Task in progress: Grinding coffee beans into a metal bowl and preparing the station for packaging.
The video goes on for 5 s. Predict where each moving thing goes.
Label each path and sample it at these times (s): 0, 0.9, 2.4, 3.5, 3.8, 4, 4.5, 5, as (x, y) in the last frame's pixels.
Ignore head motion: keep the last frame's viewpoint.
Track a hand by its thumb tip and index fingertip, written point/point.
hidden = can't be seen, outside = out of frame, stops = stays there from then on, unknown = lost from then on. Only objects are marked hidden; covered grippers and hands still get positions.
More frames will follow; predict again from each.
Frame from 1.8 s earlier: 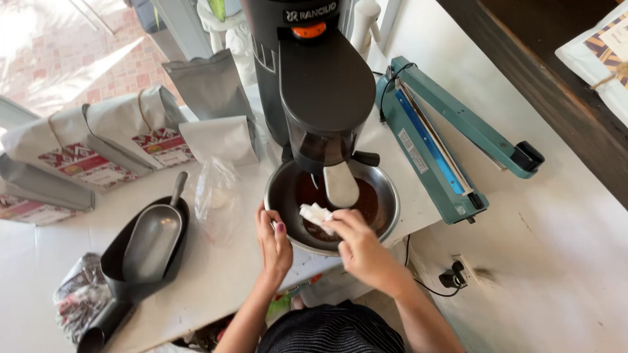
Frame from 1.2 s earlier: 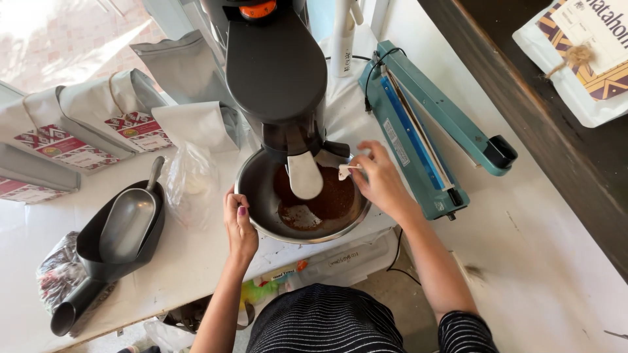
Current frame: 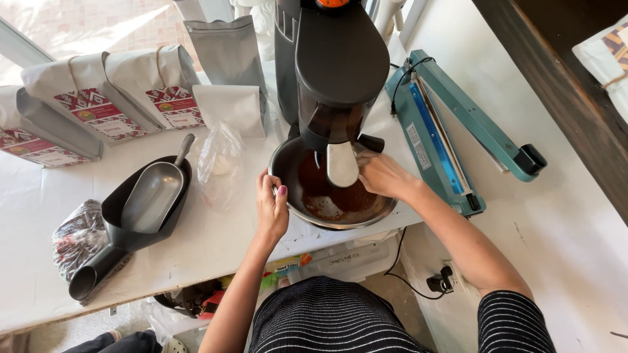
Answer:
crumpled white tissue: hidden (383, 187) (363, 205) (393, 190) stops
right hand: (355, 170)/(367, 180) (392, 182)/(387, 180) (373, 197)/(365, 198) (404, 185)/(399, 190) (402, 182)/(388, 188) stops

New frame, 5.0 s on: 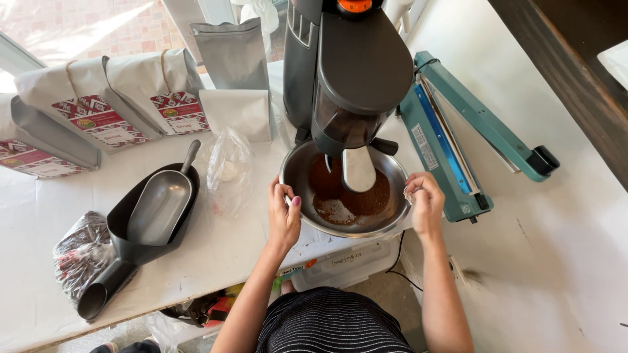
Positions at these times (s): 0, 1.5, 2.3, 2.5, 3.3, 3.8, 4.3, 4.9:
crumpled white tissue: (409, 196) hidden hidden hidden (409, 160) hidden hidden hidden
left hand: (296, 196)/(290, 198) (296, 184)/(286, 171) (297, 177)/(288, 170) (296, 178)/(288, 171) (295, 177)/(288, 170) (290, 176)/(286, 169) stops
right hand: (417, 187)/(409, 194) (392, 109)/(386, 116) (394, 137)/(391, 139) (392, 135)/(388, 135) (389, 141)/(388, 138) (401, 184)/(403, 180) stops

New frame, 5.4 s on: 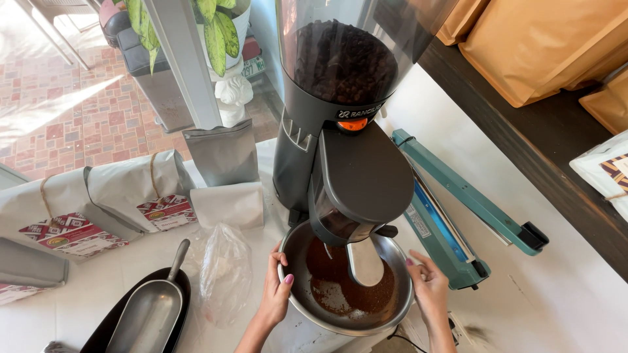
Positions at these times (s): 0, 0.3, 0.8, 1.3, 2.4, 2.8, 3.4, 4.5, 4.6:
black grinder doser lid: (366, 174) (366, 174) (362, 174) (364, 174) (468, 205) (462, 203) (456, 195) (462, 196) (463, 195)
right hand: (408, 264)/(409, 251) (431, 238)/(446, 221) (335, 219)/(386, 166) (336, 218)/(368, 143) (457, 251)/(481, 176) (455, 249)/(474, 174) (448, 237)/(468, 165) (456, 238)/(474, 167) (456, 238)/(475, 167)

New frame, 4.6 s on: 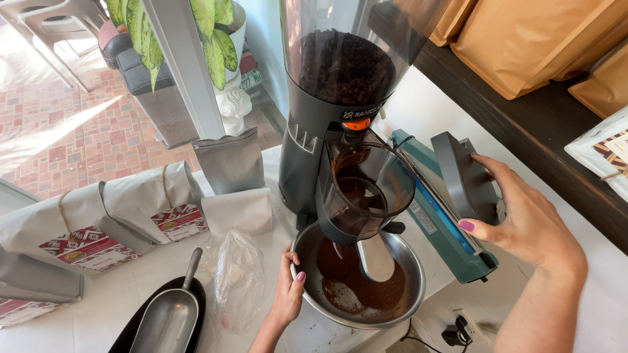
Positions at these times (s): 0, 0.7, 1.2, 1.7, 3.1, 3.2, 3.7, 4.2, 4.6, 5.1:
stainless steel bowl: (358, 275) (358, 273) (358, 274) (358, 273) (357, 275) (358, 275) (359, 275) (360, 275) (361, 274) (372, 280)
crumpled white tissue: hidden hidden hidden hidden hidden hidden hidden (458, 234) (451, 255) (444, 276)
black grinder doser lid: (465, 182) (468, 180) (471, 179) (469, 177) (374, 171) (372, 170) (368, 167) (375, 167) stops
left hand: (301, 270)/(299, 267) (301, 270)/(299, 266) (301, 269)/(299, 266) (301, 270)/(299, 266) (300, 270)/(299, 267) (301, 271)/(299, 266) (300, 271)/(299, 267) (301, 268)/(299, 261) (299, 270)/(294, 248) (367, 330)/(330, 311)
right hand: (462, 221)/(474, 155) (465, 221)/(476, 154) (468, 220)/(479, 155) (466, 217)/(476, 156) (356, 220)/(381, 145) (350, 214)/(377, 142) (344, 215)/(368, 137) (433, 224)/(441, 213) (420, 268)/(420, 248) (442, 249)/(430, 249)

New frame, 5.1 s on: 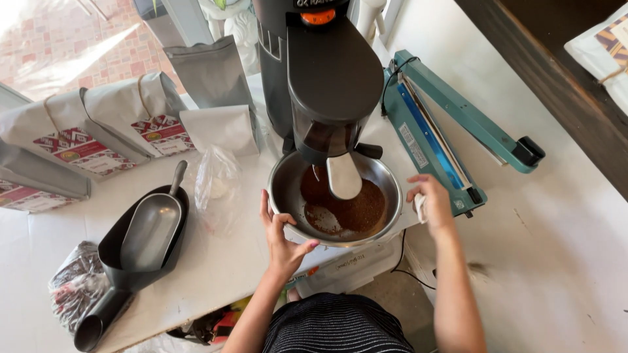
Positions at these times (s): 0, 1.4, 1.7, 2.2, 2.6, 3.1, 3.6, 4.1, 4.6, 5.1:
crumpled white tissue: (420, 206) hidden hidden (367, 216) (379, 201) (382, 192) (384, 183) (386, 175) hidden hidden
left hand: (322, 241)/(292, 223) (326, 246)/(297, 222) (325, 244)/(296, 221) (314, 240)/(295, 221) (313, 239)/(293, 222) (311, 236)/(289, 215) (308, 232)/(283, 208) (304, 228)/(281, 204) (300, 229)/(279, 205) (293, 227)/(274, 202)
right hand: (421, 180)/(411, 180) (314, 229)/(308, 232) (313, 217)/(305, 220) (369, 217)/(369, 217) (378, 204)/(384, 204) (383, 192)/(372, 193) (379, 153)/(380, 145) (374, 146)/(372, 143) (399, 181)/(410, 173) (391, 193)/(395, 192)

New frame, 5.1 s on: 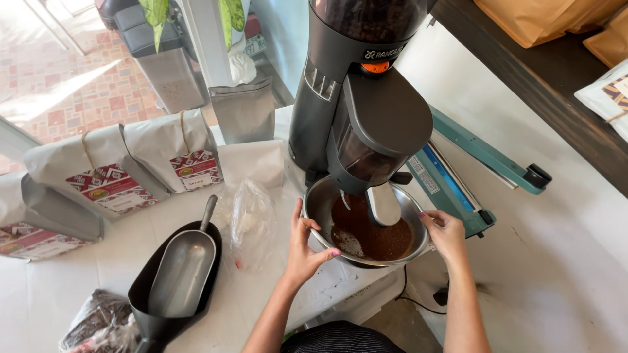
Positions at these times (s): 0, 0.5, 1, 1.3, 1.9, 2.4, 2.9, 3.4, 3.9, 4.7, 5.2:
stainless steel bowl: (366, 221) (359, 225) (356, 224) (359, 231) (355, 236) (359, 237) (361, 238) stops
crumpled white tissue: hidden hidden hidden hidden (441, 260) (404, 234) (374, 259) (372, 259) (362, 256) (361, 264) hidden
left hand: (342, 253)/(317, 230) (322, 249)/(310, 230) (326, 256)/(324, 240) (333, 268)/(319, 253) (329, 285)/(316, 262) (340, 284)/(320, 259) (342, 267)/(327, 254) (361, 265)/(364, 259) (352, 250)/(352, 252) (351, 254)/(356, 262) (330, 200)/(338, 194)
right hand: (418, 216)/(420, 216) (419, 221)/(418, 223) (420, 225)/(417, 223) (419, 238)/(418, 234) (452, 253)/(447, 237) (406, 229)/(410, 224) (381, 251)/(385, 252) (373, 252)/(377, 259) (370, 259)/(370, 254) (364, 257)/(369, 261) (344, 289)/(366, 287)

